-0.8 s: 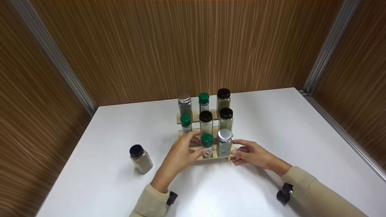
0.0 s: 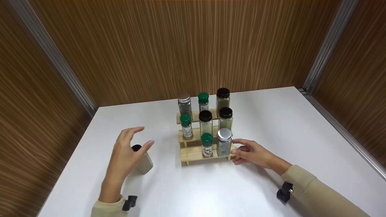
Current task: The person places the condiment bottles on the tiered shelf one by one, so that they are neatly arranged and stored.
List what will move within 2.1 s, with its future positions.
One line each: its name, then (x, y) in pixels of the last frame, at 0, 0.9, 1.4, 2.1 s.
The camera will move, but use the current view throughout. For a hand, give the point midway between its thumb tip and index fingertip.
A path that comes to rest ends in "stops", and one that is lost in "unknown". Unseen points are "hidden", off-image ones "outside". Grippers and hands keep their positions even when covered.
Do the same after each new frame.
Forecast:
black-lidded glass jar of gray-brown spice: (143, 161) (141, 159) (147, 158) (177, 147)
left hand: (152, 134) (144, 155) (151, 152) (182, 144)

